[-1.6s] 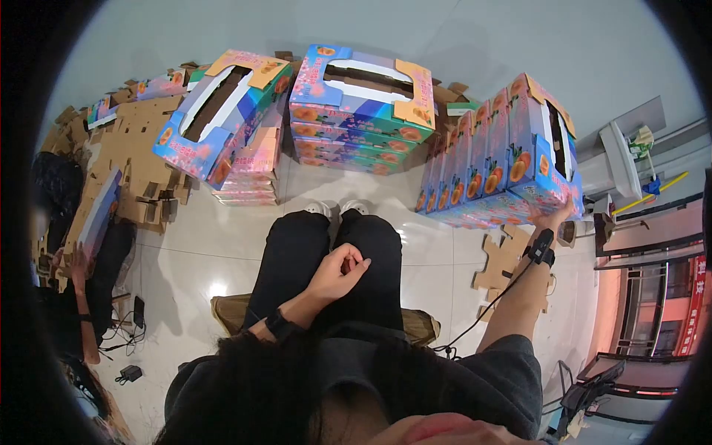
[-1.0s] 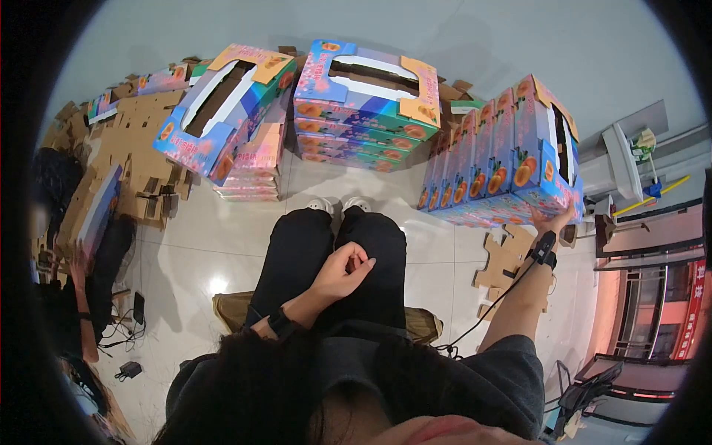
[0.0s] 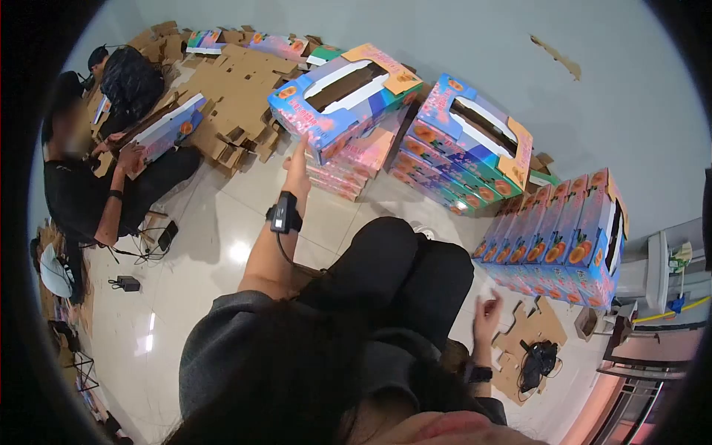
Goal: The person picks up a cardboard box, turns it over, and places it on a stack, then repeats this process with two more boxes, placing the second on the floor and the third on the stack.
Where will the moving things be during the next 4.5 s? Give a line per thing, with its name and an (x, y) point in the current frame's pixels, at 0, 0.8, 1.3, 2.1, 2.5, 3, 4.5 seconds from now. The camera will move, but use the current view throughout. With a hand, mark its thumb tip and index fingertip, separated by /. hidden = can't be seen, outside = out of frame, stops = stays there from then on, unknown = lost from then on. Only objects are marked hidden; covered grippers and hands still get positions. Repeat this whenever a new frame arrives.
colorful peach-print cardboard box: (346, 97) (339, 94) (420, 64) (488, 213) (495, 156) (493, 123) (491, 119)
left hand: (304, 136)/(298, 150) (305, 127)/(316, 127) (295, 135)/(312, 127) (405, 215)/(407, 211) (422, 127)/(425, 117) (441, 104)/(430, 104) (369, 162)/(364, 137)
right hand: (478, 299)/(492, 291) (454, 312)/(460, 306) (466, 309)/(476, 297) (543, 308)/(531, 291) (561, 236)/(543, 222) (552, 177)/(545, 174) (480, 248)/(495, 239)

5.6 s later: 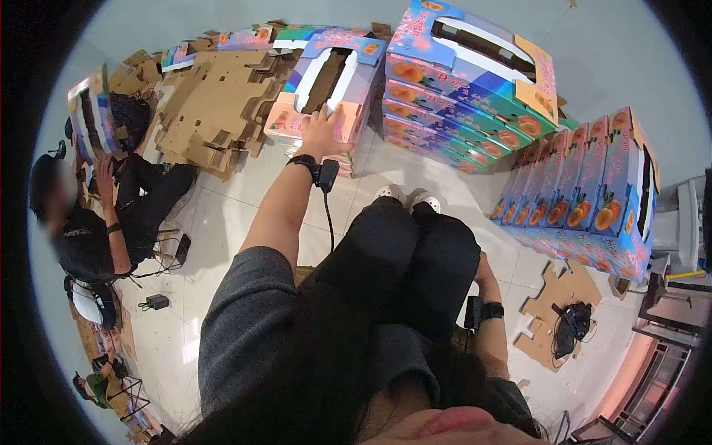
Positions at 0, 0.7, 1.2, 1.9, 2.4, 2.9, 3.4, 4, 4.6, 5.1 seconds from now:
left hand: (348, 148)/(341, 104) (348, 148)/(340, 104) (346, 144)/(338, 106) (365, 179)/(382, 157) (340, 215)/(346, 176) (298, 161)/(307, 162) (336, 181)/(341, 182) (370, 191)/(378, 196) (359, 182)/(371, 191) (353, 180)/(360, 182)
right hand: (458, 260)/(461, 253) (455, 274)/(457, 268) (483, 285)/(485, 283) (472, 227)/(475, 222) (452, 194)/(446, 191) (405, 227)/(407, 223) (407, 212)/(408, 209) (409, 211)/(413, 209) (408, 210)/(411, 209) (403, 209)/(405, 207)

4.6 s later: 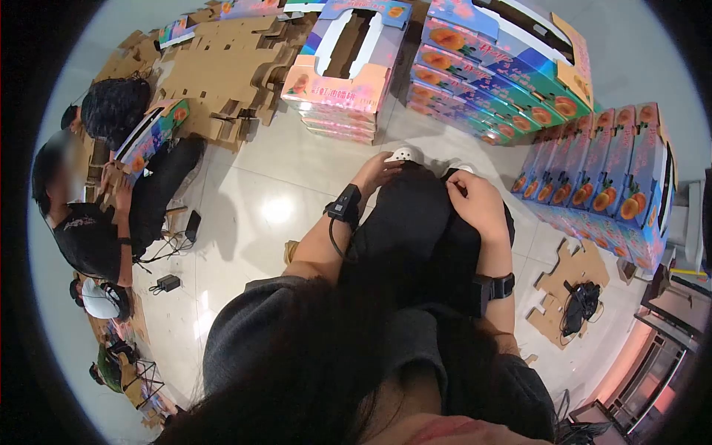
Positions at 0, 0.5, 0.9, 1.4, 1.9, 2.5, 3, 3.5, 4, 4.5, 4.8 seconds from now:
left hand: (390, 151)/(401, 160) (382, 148)/(388, 151) (378, 146)/(382, 147) (328, 82)/(299, 74) (368, 94)/(343, 72) (377, 116)/(344, 73) stops

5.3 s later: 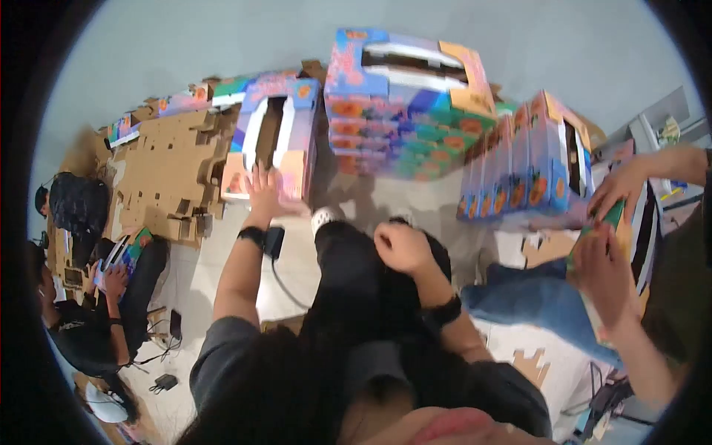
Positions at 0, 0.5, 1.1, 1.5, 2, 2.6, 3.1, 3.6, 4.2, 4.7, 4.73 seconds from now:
colorful peach-print cardboard box: (273, 136) (270, 140) (228, 153) (267, 194) (291, 201) (317, 203) (369, 234) (409, 237) (397, 230) (380, 227) (380, 225)
left hand: (298, 213)/(273, 169) (274, 205)/(263, 172) (241, 244)/(228, 225) (220, 290)/(218, 284) (234, 297)/(236, 293) (230, 283)/(226, 271) (188, 357)/(146, 287) (276, 369)/(235, 274) (268, 388)/(216, 303) (255, 371)/(209, 291) (254, 369)/(209, 290)
right hand: (380, 240)/(381, 240) (374, 239)/(375, 238) (369, 232)/(371, 229) (351, 249)/(395, 178) (358, 279)/(398, 224) (410, 248)/(414, 216) (488, 262)/(474, 220) (525, 286)/(517, 237) (495, 290)/(478, 242) (501, 285)/(485, 236) (501, 284)/(485, 236)

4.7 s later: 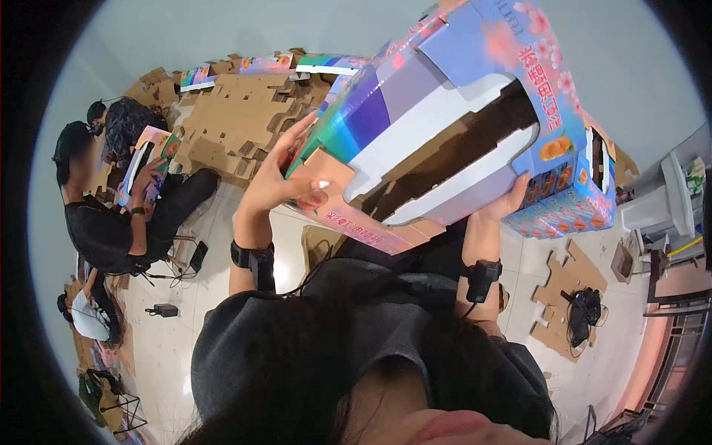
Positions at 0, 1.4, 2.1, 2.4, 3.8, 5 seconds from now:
colorful peach-print cardboard box: (439, 136) (460, 99) (400, 144) (356, 141) (337, 155) (493, 134)
left hand: (321, 186)/(316, 116) (344, 196)/(313, 112) (295, 194)/(303, 143) (257, 174)/(267, 136) (246, 180)/(261, 155) (438, 220)/(436, 192)
right hand: (527, 175)/(514, 144) (507, 199)/(504, 171) (510, 232)/(513, 172) (531, 209)/(522, 165) (396, 247)/(421, 188) (530, 197)/(516, 178)

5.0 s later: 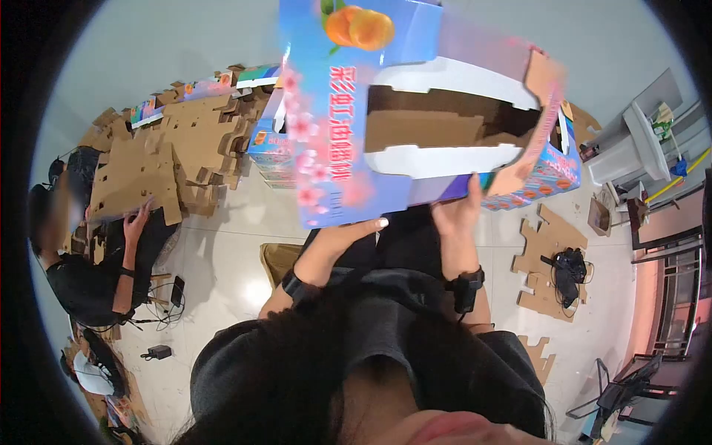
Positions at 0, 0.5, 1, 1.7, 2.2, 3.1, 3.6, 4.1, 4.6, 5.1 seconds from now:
colorful peach-print cardboard box: (423, 117) (449, 157) (400, 141) (327, 103) (468, 88) (570, 120) (565, 118) stops
left hand: (379, 217)/(373, 189) (258, 186)/(288, 151) (305, 222)/(297, 175) (274, 177)/(290, 160) (431, 121)/(422, 109) (354, 141)/(357, 142) (304, 158)/(304, 160) (306, 164)/(308, 164) (314, 133)/(282, 125) (320, 138)/(291, 115)
right hand: (476, 175)/(459, 157) (519, 199)/(514, 171) (450, 185)/(459, 158) (443, 177)/(439, 144) (515, 174)/(507, 157) (597, 161)/(586, 160) (592, 157)/(582, 159) (593, 159)/(569, 160) (554, 216)/(542, 220) (476, 217)/(479, 208)

